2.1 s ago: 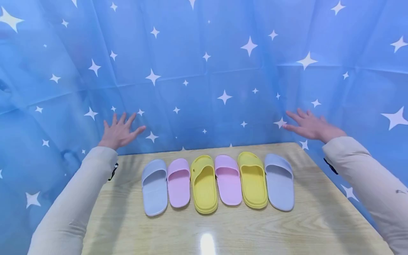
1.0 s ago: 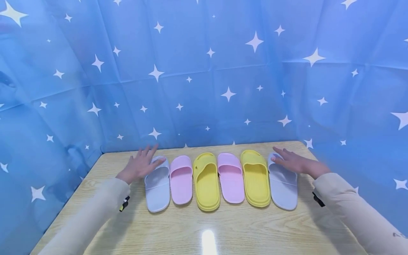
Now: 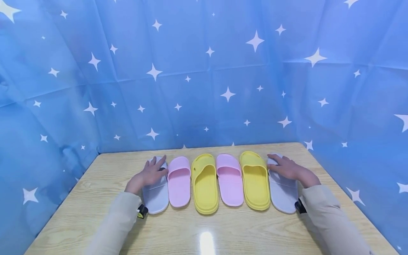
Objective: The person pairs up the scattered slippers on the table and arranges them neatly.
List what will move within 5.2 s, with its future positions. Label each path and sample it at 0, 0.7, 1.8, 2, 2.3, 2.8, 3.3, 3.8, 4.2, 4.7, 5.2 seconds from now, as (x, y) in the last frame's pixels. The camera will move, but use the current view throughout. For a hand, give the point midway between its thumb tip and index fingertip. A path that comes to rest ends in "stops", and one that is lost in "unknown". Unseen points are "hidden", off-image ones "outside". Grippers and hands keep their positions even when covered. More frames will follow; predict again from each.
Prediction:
light blue-gray slipper: (156, 186) (155, 186) (152, 188) (152, 189) (151, 189) (151, 189) (149, 186) (147, 186) stops
light blue-gray slipper: (283, 184) (283, 184) (286, 187) (290, 189) (293, 189) (290, 186) (288, 186) (290, 183) (291, 182) (293, 181) (280, 180)
left hand: (171, 163) (168, 167) (171, 166) (170, 168) (169, 170) (168, 171) (167, 169) (165, 169) stops
right hand: (273, 160) (276, 160) (273, 167) (276, 166) (282, 167) (280, 168) (276, 168) (278, 165) (279, 164) (280, 161) (266, 161)

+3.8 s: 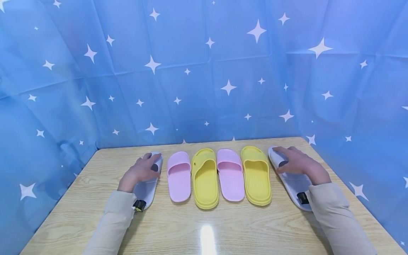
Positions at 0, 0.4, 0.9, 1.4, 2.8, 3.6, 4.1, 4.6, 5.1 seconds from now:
light blue-gray slipper: (147, 182) (146, 182) (146, 182) (144, 183) (119, 181) (119, 181) (119, 181) (116, 181) (115, 181)
light blue-gray slipper: (292, 178) (293, 178) (295, 177) (282, 176) (149, 185) (148, 182) (147, 181) (142, 177) (141, 176)
left hand: (165, 165) (164, 164) (164, 164) (163, 165) (134, 164) (134, 163) (131, 163) (129, 163) (127, 160)
right hand: (280, 160) (281, 159) (282, 157) (268, 157) (137, 164) (145, 166) (141, 177) (139, 169) (139, 168)

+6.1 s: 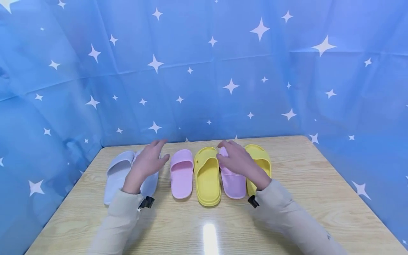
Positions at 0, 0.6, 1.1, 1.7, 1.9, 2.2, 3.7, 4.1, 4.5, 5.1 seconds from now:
left hand: (172, 147) (195, 149) (198, 162) (197, 165) (197, 165) (196, 163) stops
right hand: (221, 151) (227, 153) (224, 158) (224, 161) (224, 162) (223, 163) (224, 159) stops

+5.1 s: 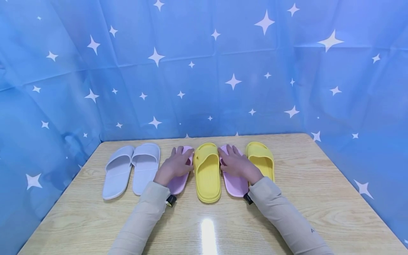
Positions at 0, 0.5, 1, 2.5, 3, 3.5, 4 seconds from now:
pink slipper: (179, 171) (180, 171) (179, 169) (176, 163) (171, 165) (164, 165) (159, 166)
pink slipper: (234, 171) (234, 171) (234, 170) (234, 160) (222, 160) (193, 160) (180, 164)
left hand: (199, 158) (198, 158) (198, 156) (194, 148) (186, 149) (180, 149) (175, 149)
right hand: (225, 156) (224, 155) (224, 154) (224, 142) (212, 143) (186, 141) (177, 144)

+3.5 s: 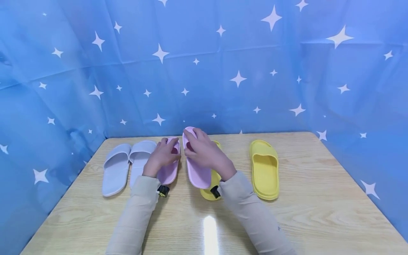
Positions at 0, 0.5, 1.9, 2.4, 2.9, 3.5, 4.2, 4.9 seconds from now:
pink slipper: (198, 158) (184, 161) (189, 170) stops
yellow slipper: (265, 169) (265, 169) (265, 169) (265, 169) (265, 169) (267, 171) (263, 172) (251, 174)
left hand: (184, 146) (179, 146) (178, 149) (184, 143) (215, 144) (236, 153) unknown
right hand: (190, 139) (181, 141) (186, 154) (209, 143) (251, 141) (258, 148) (254, 154) (244, 156)

